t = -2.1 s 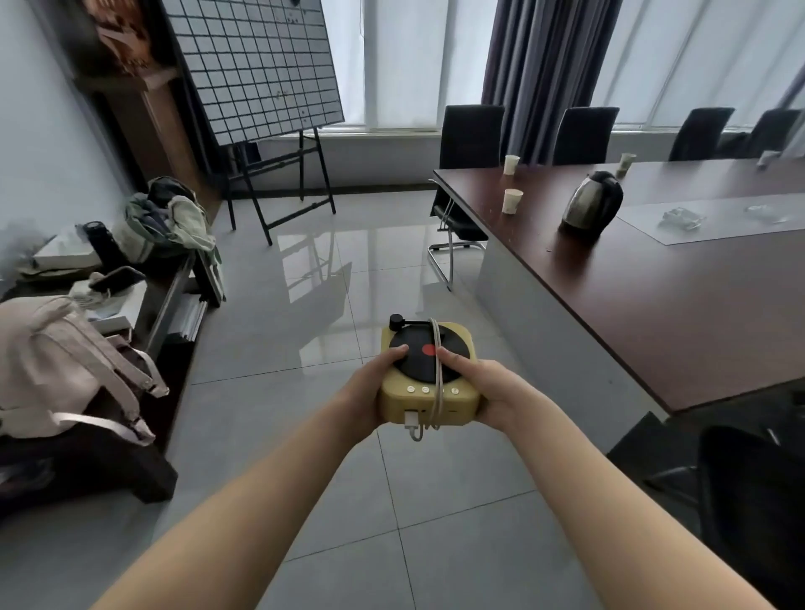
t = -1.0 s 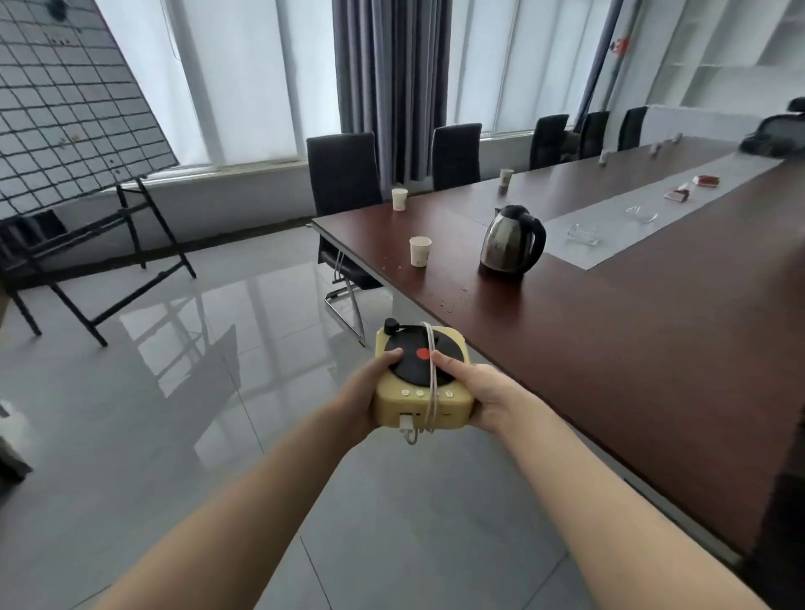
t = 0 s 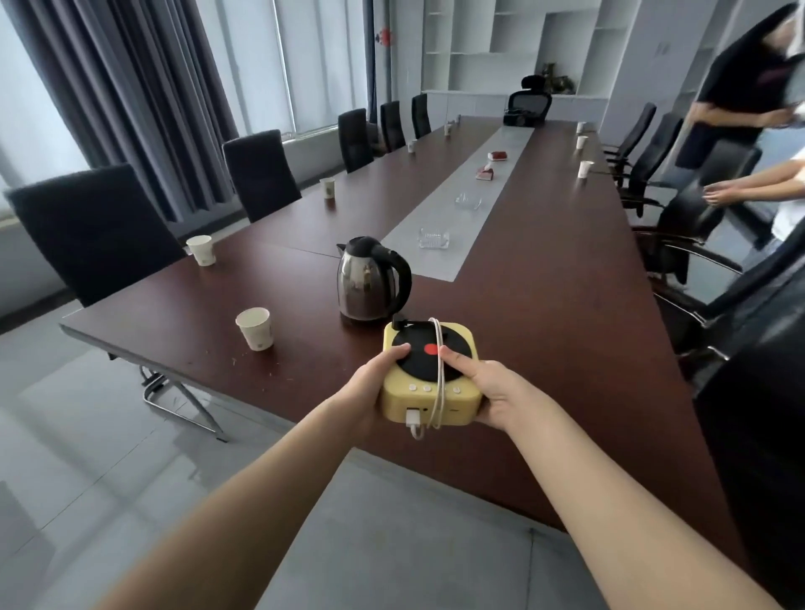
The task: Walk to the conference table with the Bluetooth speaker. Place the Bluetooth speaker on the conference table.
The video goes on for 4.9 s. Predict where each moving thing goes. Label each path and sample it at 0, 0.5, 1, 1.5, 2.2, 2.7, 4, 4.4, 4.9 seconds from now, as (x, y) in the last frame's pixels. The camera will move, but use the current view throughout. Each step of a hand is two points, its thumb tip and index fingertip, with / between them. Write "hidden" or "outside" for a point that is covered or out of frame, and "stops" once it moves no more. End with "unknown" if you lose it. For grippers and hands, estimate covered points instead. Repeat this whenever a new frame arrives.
yellow turntable-style Bluetooth speaker: (430, 370) (473, 279) (462, 213) (452, 195) (441, 236) stops
white charging cable: (440, 374) (479, 295) (471, 230) (459, 212) (440, 252) (438, 261) (441, 254) stops
left hand: (412, 347)/(420, 362) (458, 276)/(465, 288) (454, 215)/(459, 226) (448, 197)/(451, 210) (431, 242)/(426, 257) (438, 250)/(425, 263) (443, 241)/(424, 247) (444, 242)/(426, 260) (448, 249)/(426, 258)
right hand: (428, 352)/(429, 369) (473, 274)/(469, 294) (465, 214)/(463, 225) (453, 198)/(454, 212) (439, 232)/(447, 246) (438, 247)/(454, 261) (459, 242)/(455, 251) (460, 254)/(454, 257) (449, 248)/(449, 260)

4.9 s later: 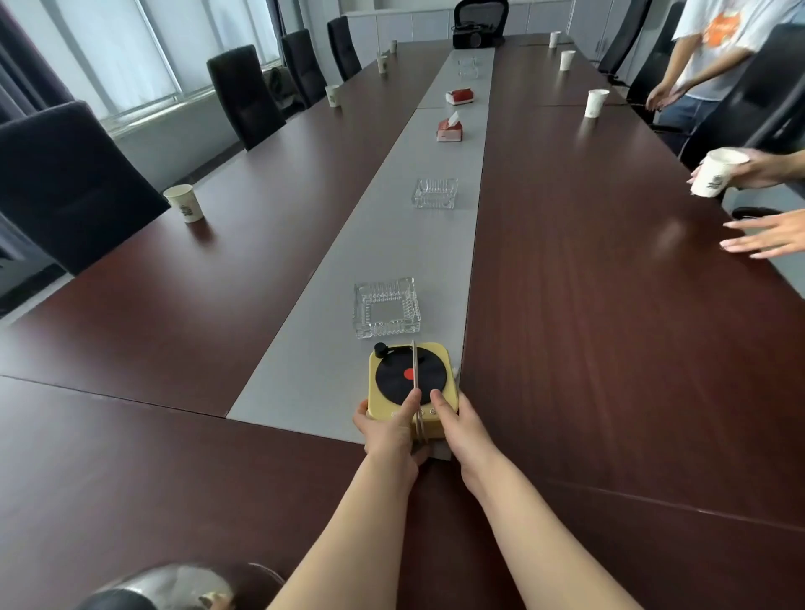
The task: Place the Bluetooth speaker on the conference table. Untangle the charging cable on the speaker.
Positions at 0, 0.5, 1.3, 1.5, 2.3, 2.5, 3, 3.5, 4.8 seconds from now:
white charging cable: (416, 384) (418, 386) (419, 392) (422, 391) (427, 390) (429, 387) (428, 382) (426, 380) (432, 375)
left hand: (424, 387)/(374, 396) (406, 391)/(376, 402) (421, 400)/(423, 413) (425, 408)/(430, 414) (424, 399)/(428, 405) (426, 394)/(431, 401) (429, 392)/(439, 403) (442, 395)/(446, 400) (443, 387)/(445, 384)
right hand: (426, 385)/(429, 383) (418, 406)/(422, 403) (428, 403)/(425, 404) (426, 408)/(422, 405) (422, 402)/(424, 408) (430, 400)/(428, 406) (435, 399)/(428, 419) (434, 403)/(433, 404) (456, 394)/(452, 402)

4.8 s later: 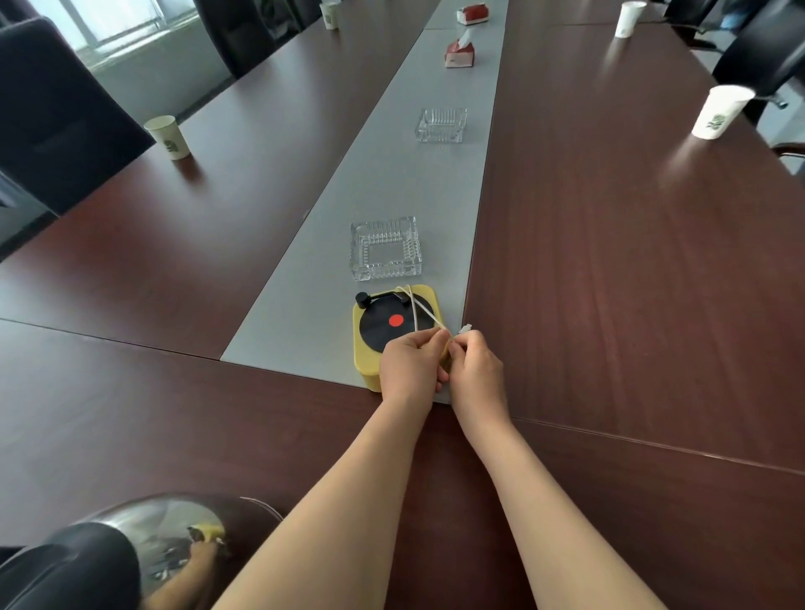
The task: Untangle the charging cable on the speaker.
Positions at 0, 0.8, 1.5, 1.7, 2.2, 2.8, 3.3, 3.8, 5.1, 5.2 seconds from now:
white charging cable: (431, 317) (442, 326) (468, 331) (462, 335) (462, 327) (497, 322) (491, 335) (443, 298) (528, 280) (528, 287)
left hand: (443, 329)/(446, 327) (453, 342)/(461, 342) (451, 341)/(454, 344) (452, 340)/(457, 343) (456, 333)/(462, 337) (452, 333)/(460, 338) (443, 331)/(459, 342) (384, 308)/(392, 316) (550, 297)/(561, 296) (559, 308)/(568, 310)
right hand: (457, 336)/(453, 345) (441, 371)/(439, 359) (468, 350)/(467, 354) (459, 353)/(457, 355) (460, 336)/(453, 338) (495, 330)/(491, 328) (491, 325)/(495, 311) (425, 307)/(413, 326) (563, 300)/(559, 302) (564, 312)/(563, 315)

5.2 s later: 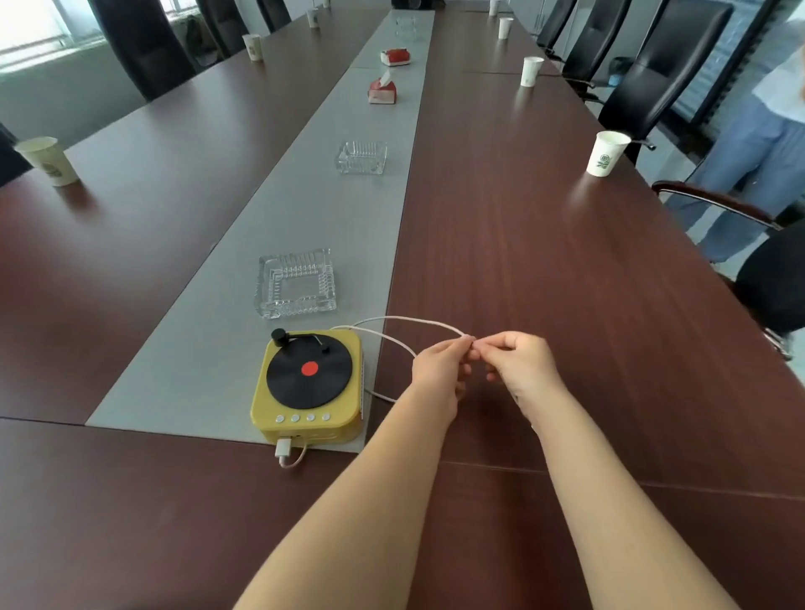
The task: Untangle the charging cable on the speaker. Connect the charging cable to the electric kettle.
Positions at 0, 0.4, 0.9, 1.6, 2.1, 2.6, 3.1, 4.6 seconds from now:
yellow turntable-style Bluetooth speaker: (311, 382) (311, 382) (311, 382) (311, 382) (314, 382) (321, 380) (306, 330) (249, 372)
white charging cable: (434, 323) (438, 341) (447, 346) (399, 370) stops
left hand: (470, 341)/(478, 343) (480, 369)/(484, 373) (483, 370)/(493, 381) (374, 305)/(400, 331) (257, 378)/(269, 405) (260, 374)/(273, 391) (227, 332)/(247, 344) (181, 381)/(188, 400)
right hand: (476, 345)/(473, 349) (485, 371)/(484, 374) (492, 376)/(494, 377) (432, 345)/(424, 349) (347, 377)/(345, 410) (358, 376)/(344, 393) (348, 326)/(344, 356) (293, 370)/(291, 385)

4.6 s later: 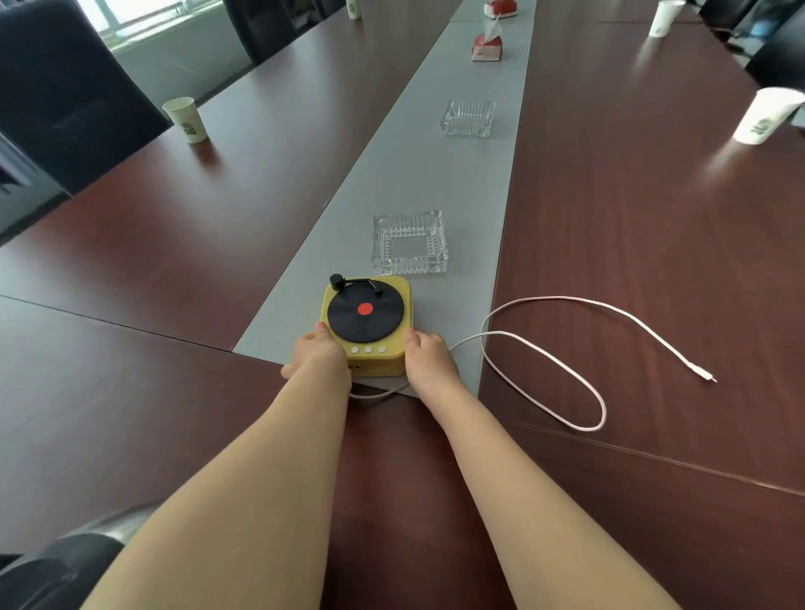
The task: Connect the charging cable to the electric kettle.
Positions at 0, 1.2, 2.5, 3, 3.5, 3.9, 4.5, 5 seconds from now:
white charging cable: (553, 358) (572, 355) (702, 441) outside hidden hidden hidden hidden
left hand: (311, 323)/(312, 343) (555, 352)/(576, 366) (578, 355)/(611, 374) (608, 414)/(641, 466) (575, 448)/(630, 501) (590, 514)/(651, 581) outside outside
right hand: (410, 326)/(402, 340) (571, 355)/(562, 364) (590, 378)/(604, 426) (614, 432)/(597, 482) (626, 558)/outside outside outside unknown

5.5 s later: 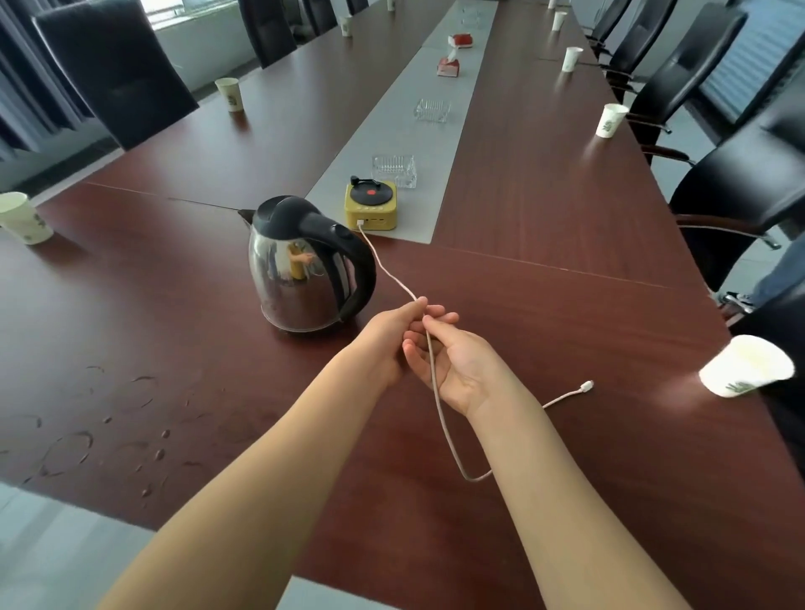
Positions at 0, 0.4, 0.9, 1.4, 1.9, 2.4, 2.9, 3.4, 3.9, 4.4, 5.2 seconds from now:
white charging cable: (434, 374) (427, 393) (418, 412) (400, 434) (380, 407) (390, 416) (394, 409) (395, 392) (400, 394) (393, 373) (393, 373)
left hand: (426, 304)/(440, 317) (418, 350)/(431, 370) (423, 405)/(445, 431) (420, 445)/(441, 463) (396, 488)/(415, 503) (400, 497)/(409, 512) (402, 520)/(405, 527) (411, 499)/(408, 508) (403, 375)/(410, 393) (366, 230)/(368, 236) (346, 190)/(341, 200)
right hand: (418, 318)/(408, 326) (403, 372)/(392, 383) (409, 436)/(397, 448) (404, 503)/(385, 528) (380, 544)/(362, 558) (385, 550)/(385, 569) (399, 565)/(404, 592) (405, 532)/(414, 561) (404, 386)/(410, 412) (386, 227)/(382, 233) (396, 188)/(403, 194)

